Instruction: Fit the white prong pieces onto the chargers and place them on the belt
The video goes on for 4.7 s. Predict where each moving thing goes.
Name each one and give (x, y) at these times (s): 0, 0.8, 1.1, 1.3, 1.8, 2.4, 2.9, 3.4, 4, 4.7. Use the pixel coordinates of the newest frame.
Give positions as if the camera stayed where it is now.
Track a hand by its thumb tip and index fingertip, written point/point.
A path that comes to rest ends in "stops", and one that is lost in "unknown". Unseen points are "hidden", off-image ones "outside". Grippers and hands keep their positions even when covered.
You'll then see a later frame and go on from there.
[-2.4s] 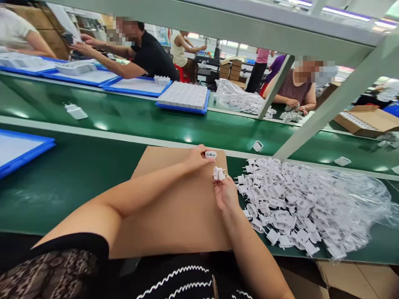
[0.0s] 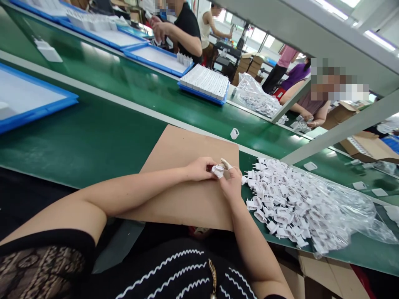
white charger: (216, 171) (202, 116) stops
white charger: (234, 134) (234, 134) (234, 134) (227, 159) (204, 162) (221, 144) (217, 122) (145, 91) stops
white charger: (310, 166) (310, 166) (310, 166) (310, 166) (310, 166) (310, 166) (310, 166) (310, 166) (310, 166) (254, 140)
white prong piece: hidden (243, 165) (244, 165) (235, 166) (220, 171) (221, 145) (216, 120) hidden hidden hidden
white prong piece: hidden hidden hidden hidden hidden hidden (242, 176) (231, 171) (223, 172) (235, 167)
left hand: (219, 176)/(219, 171) (226, 131)/(218, 122) (227, 143)/(230, 140) (221, 168)/(228, 165) (220, 177)/(220, 174) (221, 153)/(221, 147) (215, 129)/(212, 120) (222, 158)/(226, 151) (225, 156)/(227, 151) (244, 146)/(244, 143)
right hand: (220, 170)/(222, 162) (246, 164)/(244, 160) (241, 164)/(242, 161) (234, 165)/(235, 161) (222, 171)/(220, 166) (241, 176)/(242, 171) (242, 176)/(240, 170) (227, 169)/(231, 164) (222, 172)/(221, 169) (236, 165)/(233, 165)

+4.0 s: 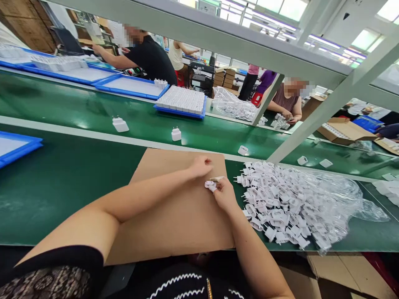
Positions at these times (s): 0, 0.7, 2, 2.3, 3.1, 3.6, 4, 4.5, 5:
white charger: (244, 150) (231, 148) (179, 177) (181, 178) (189, 180) (205, 139) (149, 133) stops
white charger: (302, 160) (302, 160) (302, 160) (302, 160) (302, 160) (302, 160) (302, 160) (248, 148) (210, 167)
white prong piece: (210, 184) (220, 178) (204, 182) (206, 183) (207, 176) (205, 138) hidden hidden hidden
white prong piece: hidden hidden hidden hidden hidden hidden (215, 187) (210, 197) (222, 177)
left hand: (211, 167)/(212, 162) (228, 154)/(228, 150) (207, 189)/(206, 186) (207, 189)/(206, 186) (209, 186)/(209, 179) (207, 146)/(205, 140) (206, 140)/(202, 126) (248, 155)/(243, 151) (212, 174)/(211, 170)
right hand: (208, 185)/(207, 182) (219, 176)/(218, 176) (209, 183)/(203, 178) (213, 185)/(206, 181) (214, 180)/(216, 166) (240, 184)/(233, 180) (214, 186)/(208, 182) (213, 200)/(207, 194) (220, 174)/(219, 172)

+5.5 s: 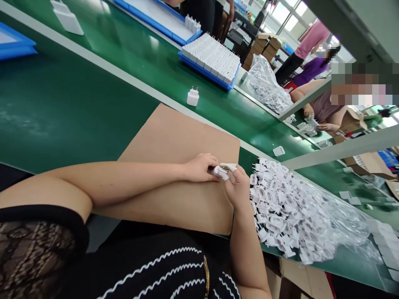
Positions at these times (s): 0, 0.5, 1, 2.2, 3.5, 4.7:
white charger: (216, 170) (213, 174) (237, 144) (123, 64) stops
white charger: (279, 151) (279, 151) (279, 151) (256, 137) (208, 166) (205, 166)
white prong piece: (221, 171) (220, 171) (229, 138) hidden hidden hidden
left hand: (220, 180)/(218, 176) (219, 180)/(217, 176) (227, 149)/(227, 142) (246, 140)/(254, 131) (217, 177)/(215, 171) (216, 177)/(215, 171)
right hand: (225, 173)/(219, 166) (228, 177)/(222, 174) (249, 178)/(250, 170) (247, 176)/(246, 170) (221, 170)/(221, 164) (224, 167)/(227, 162)

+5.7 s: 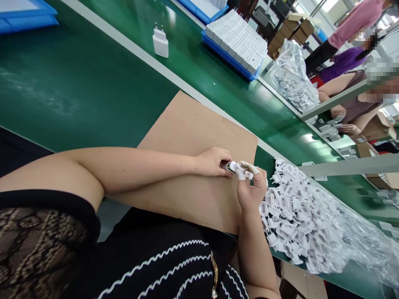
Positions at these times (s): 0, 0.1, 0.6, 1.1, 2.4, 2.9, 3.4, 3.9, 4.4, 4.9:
white charger: (230, 166) (230, 166) (232, 168) (246, 178) (216, 72) stops
white charger: (305, 162) (305, 162) (305, 162) (305, 162) (296, 149) (275, 183) (244, 183) (241, 182) (261, 123) (257, 109)
white charger: hidden hidden hidden hidden (285, 151) (285, 151) (285, 151) (285, 151) (285, 151) (256, 129)
white prong piece: hidden hidden hidden hidden (238, 185) (259, 171) (238, 174) (236, 172) (247, 115) hidden
left hand: (233, 176)/(231, 170) (233, 176)/(231, 170) (233, 176)/(230, 170) (234, 176)/(238, 166) (282, 152)/(281, 140) (238, 169)/(252, 158) (235, 180)/(233, 172) (234, 180)/(231, 172) (244, 126)/(243, 120) (256, 134)/(265, 128)
right hand: (240, 169)/(241, 163) (239, 170)/(238, 164) (240, 170)/(237, 163) (237, 169)/(249, 157) (232, 190)/(232, 173) (260, 170)/(254, 165) (244, 177)/(237, 168) (243, 177)/(236, 174) (253, 172)/(257, 167) (269, 166)/(267, 164)

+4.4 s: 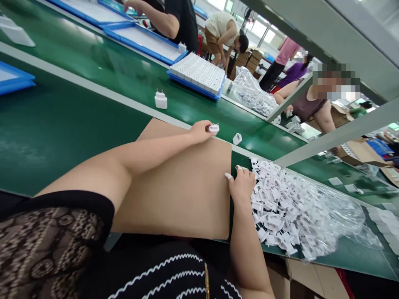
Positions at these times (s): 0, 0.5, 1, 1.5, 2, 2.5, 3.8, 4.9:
white charger: (213, 129) (206, 119) (206, 119) (206, 119) (206, 119) (206, 119) (206, 119) hidden
white charger: (237, 139) (231, 136) (213, 170) (207, 173) (207, 173) (209, 174) (203, 175) hidden
white prong piece: hidden (237, 167) (228, 167) (213, 173) (210, 171) (211, 172) (209, 178) hidden
left hand: (215, 136)/(213, 130) (228, 140)/(235, 134) (219, 177)/(217, 167) (210, 180)/(210, 174) (210, 179)/(209, 176) (209, 179)/(208, 175) (204, 185)/(207, 175) unknown
right hand: (231, 174)/(235, 168) (237, 163)/(239, 163) (227, 167)/(230, 163) (218, 174)/(216, 168) (217, 173)/(210, 166) (219, 176)/(209, 170) (253, 221)/(254, 209) (238, 209)/(239, 207)

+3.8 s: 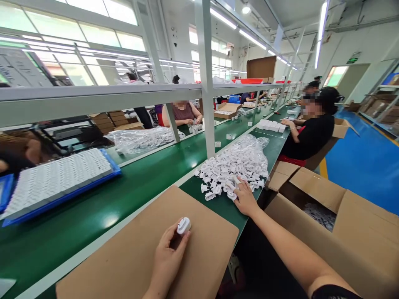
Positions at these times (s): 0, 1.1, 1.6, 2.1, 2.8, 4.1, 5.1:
white charger: (183, 226) hidden hidden (124, 194) stops
white charger: hidden (195, 157) (195, 157) (195, 157) (195, 157) (195, 157) (195, 209)
white prong piece: hidden hidden hidden (226, 194) (230, 191) (192, 220) (179, 214)
right hand: (236, 197)/(230, 191) (223, 205)/(222, 204) (226, 209)/(225, 204) (232, 199)/(222, 195) (236, 196)/(228, 195) (185, 225)/(190, 220) (180, 214)/(177, 210)

